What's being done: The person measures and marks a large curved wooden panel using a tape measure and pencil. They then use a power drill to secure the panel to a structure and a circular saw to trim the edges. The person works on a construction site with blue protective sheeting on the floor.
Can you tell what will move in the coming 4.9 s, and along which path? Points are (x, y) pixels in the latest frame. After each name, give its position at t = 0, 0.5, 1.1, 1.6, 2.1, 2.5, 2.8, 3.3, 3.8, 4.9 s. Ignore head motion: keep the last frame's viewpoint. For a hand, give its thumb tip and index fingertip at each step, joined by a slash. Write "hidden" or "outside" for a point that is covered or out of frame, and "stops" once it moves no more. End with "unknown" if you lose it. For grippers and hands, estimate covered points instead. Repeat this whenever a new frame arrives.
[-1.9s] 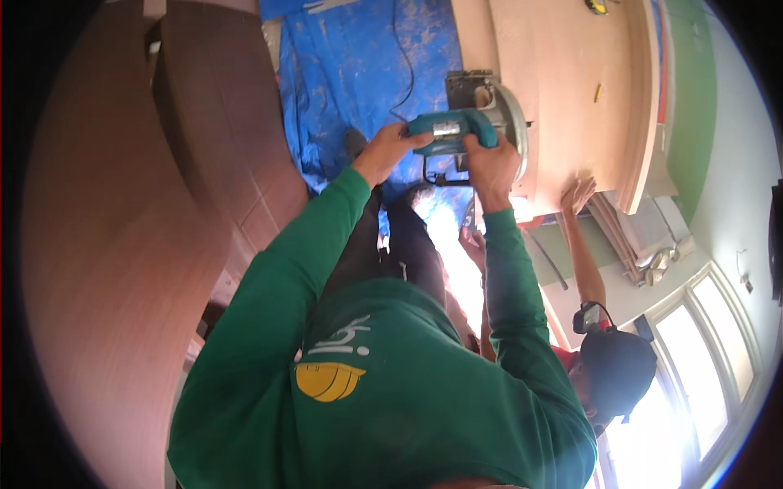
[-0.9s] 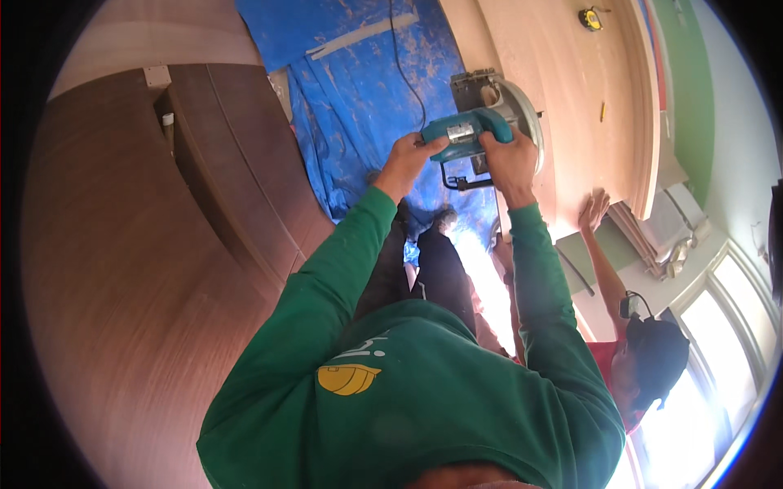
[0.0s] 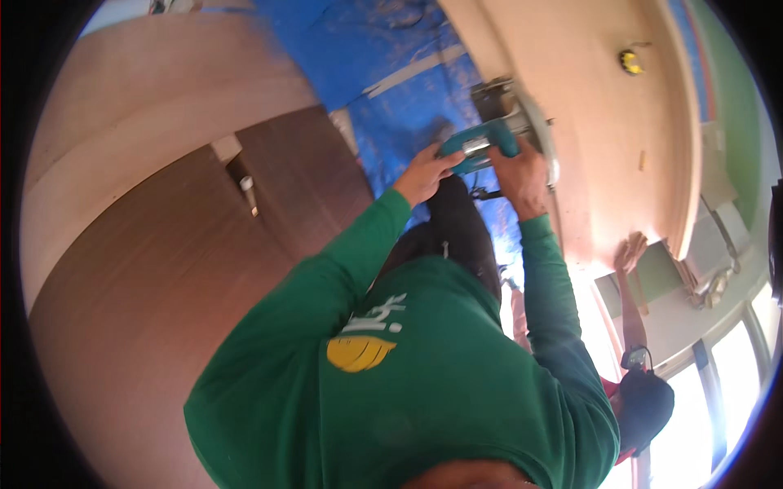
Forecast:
teal circular saw: (502, 137) (491, 184) (485, 119) (476, 122) (465, 108) (456, 97) (451, 84) (438, 56) (427, 35) outside
left hand: (460, 151)/(457, 148) (447, 216)/(446, 206) (435, 145)/(435, 144) (417, 136)/(424, 135) (408, 123)/(414, 124) (402, 116)/(408, 117) (399, 100)/(402, 103) (390, 75)/(392, 81) (388, 54)/(390, 65) (380, 12)/(382, 22)
right hand: (495, 145)/(506, 146) (478, 219)/(496, 219) (473, 129)/(485, 127) (450, 126)/(464, 127) (435, 111)/(451, 114) (430, 99)/(447, 104) (422, 83)/(440, 89) (412, 55)/(430, 60) (408, 31)/(424, 36) outside

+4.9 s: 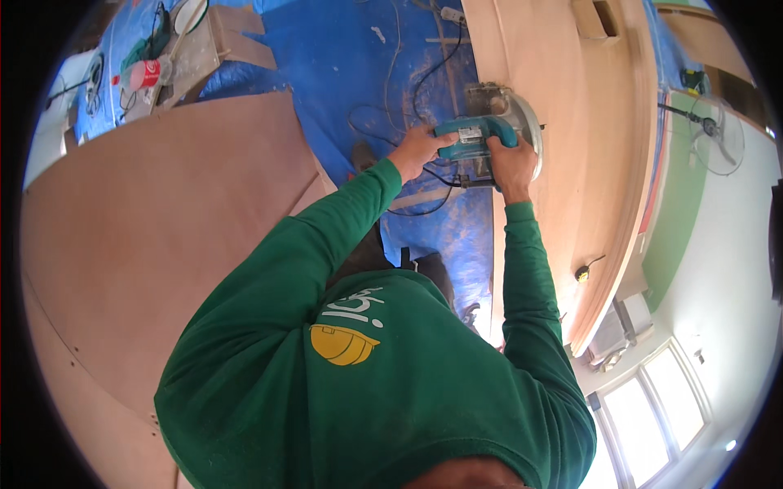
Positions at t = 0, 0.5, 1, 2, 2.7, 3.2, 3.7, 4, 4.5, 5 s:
teal circular saw: (492, 132) (491, 104) (483, 64) outside outside outside outside outside outside hidden
left hand: (457, 136)/(451, 138) (450, 105)/(440, 108) (439, 64)/(429, 72) (424, 6)/(417, 15) outside outside outside outside outside unknown
right hand: (493, 137)/(500, 137) (487, 106)/(494, 108) (480, 59)/(489, 67) outside/(471, 2) outside outside outside outside unknown

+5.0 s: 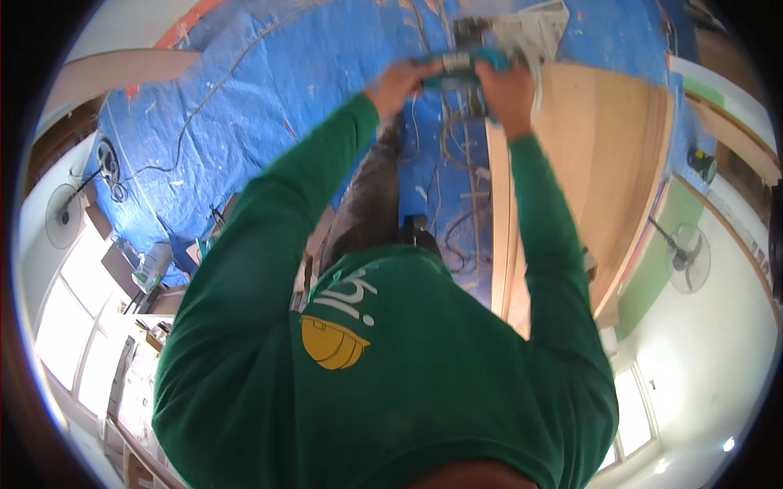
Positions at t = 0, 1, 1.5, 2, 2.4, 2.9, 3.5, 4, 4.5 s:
teal circular saw: (482, 66) (534, 204) (499, 261) (439, 256) (397, 241) (343, 221) (349, 194) (355, 190) (353, 187)
left hand: (438, 64)/(432, 73) (265, 155)/(263, 147) (251, 78)/(245, 77) (201, 30)/(205, 25) (240, 22)/(242, 16) (536, 6)/(556, 1) (509, 99)/(546, 100) (504, 108)/(545, 105) (509, 111)/(550, 109)
right hand: (481, 62)/(495, 69) (564, 297)/(558, 275) (527, 317)/(516, 309) (477, 311)/(463, 302) (428, 287)/(415, 278) (362, 267)/(352, 262) (359, 224)/(354, 222) (362, 199)/(365, 204) (358, 184)/(362, 191)

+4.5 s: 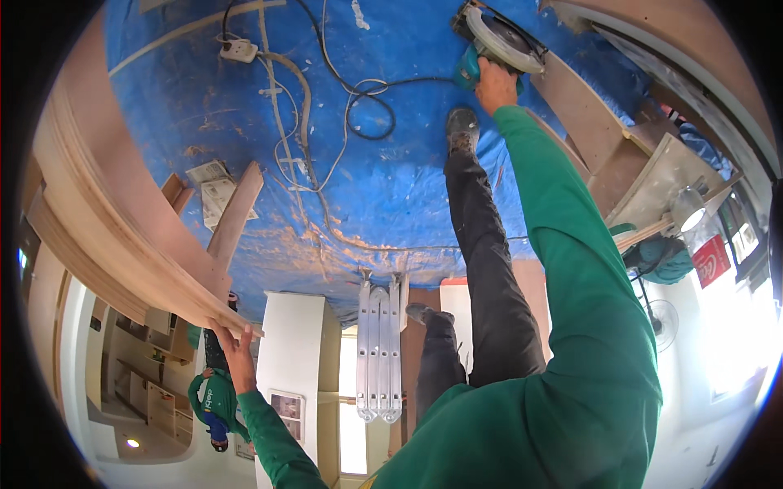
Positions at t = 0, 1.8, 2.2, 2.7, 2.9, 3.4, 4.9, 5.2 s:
left hand: (247, 329)/(211, 315) (368, 346)/(350, 332) (383, 342)/(371, 329) (414, 327)/(412, 318) (382, 327)/(384, 319) (189, 297)/(175, 275) unknown
right hand: (480, 82)/(481, 67) (601, 235)/(601, 228) (565, 255)/(564, 245) (561, 268)/(565, 266) (540, 287)/(544, 284) (511, 305)/(511, 296) unknown

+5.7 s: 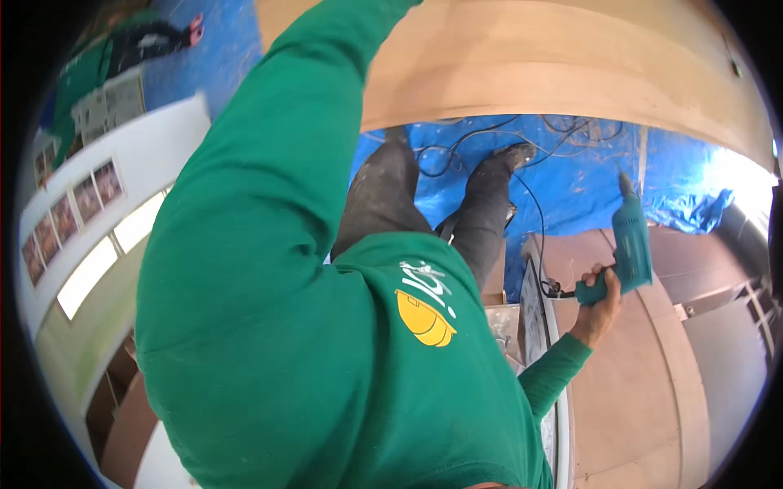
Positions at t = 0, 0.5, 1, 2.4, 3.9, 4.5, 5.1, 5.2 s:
teal corded power drill: (629, 244) (363, 144) (372, 125) (353, 120) (370, 115) (365, 116) (353, 126) (367, 129)
left hand: outside (341, 163)/(363, 168) (361, 123)/(383, 134) (344, 92)/(365, 104) (354, 94)/(376, 101) (354, 94)/(370, 103) (367, 125)/(384, 131) (381, 131)/(381, 133)
right hand: (606, 276)/(607, 261) (369, 176)/(378, 166) (374, 155)/(380, 149) (333, 149)/(350, 142) (355, 146)/(383, 129) (346, 149)/(373, 135) (346, 162)/(363, 145) (363, 166)/(383, 145)

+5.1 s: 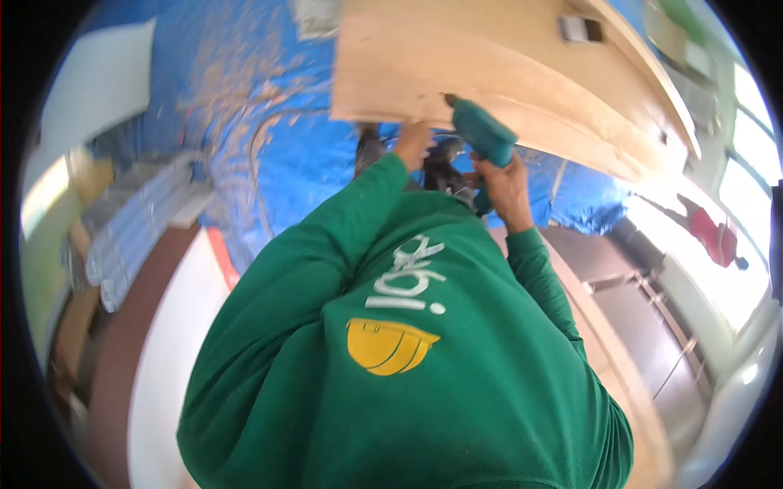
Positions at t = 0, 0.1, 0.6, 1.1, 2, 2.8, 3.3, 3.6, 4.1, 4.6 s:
teal corded power drill: (485, 132) (502, 141) (626, 219) (621, 188) (621, 173) (622, 176) (627, 171) (622, 176) (625, 176) (635, 190)
left hand: (427, 116)/(430, 124) (424, 123)/(420, 123) (554, 140)/(548, 110) (565, 142)/(560, 104) (562, 141)/(559, 104) (564, 146)/(560, 109) (564, 143)/(560, 106) (564, 145)/(560, 109) (563, 144)/(559, 108) (559, 142)/(554, 105)
right hand: (476, 159)/(481, 148) (498, 170)/(504, 156) (621, 224)/(627, 225) (619, 198)/(620, 194) (621, 189)/(628, 175) (622, 189)/(624, 185) (629, 183)/(633, 173) (623, 188)/(628, 180) (627, 188)/(630, 180) (636, 201)/(638, 196)

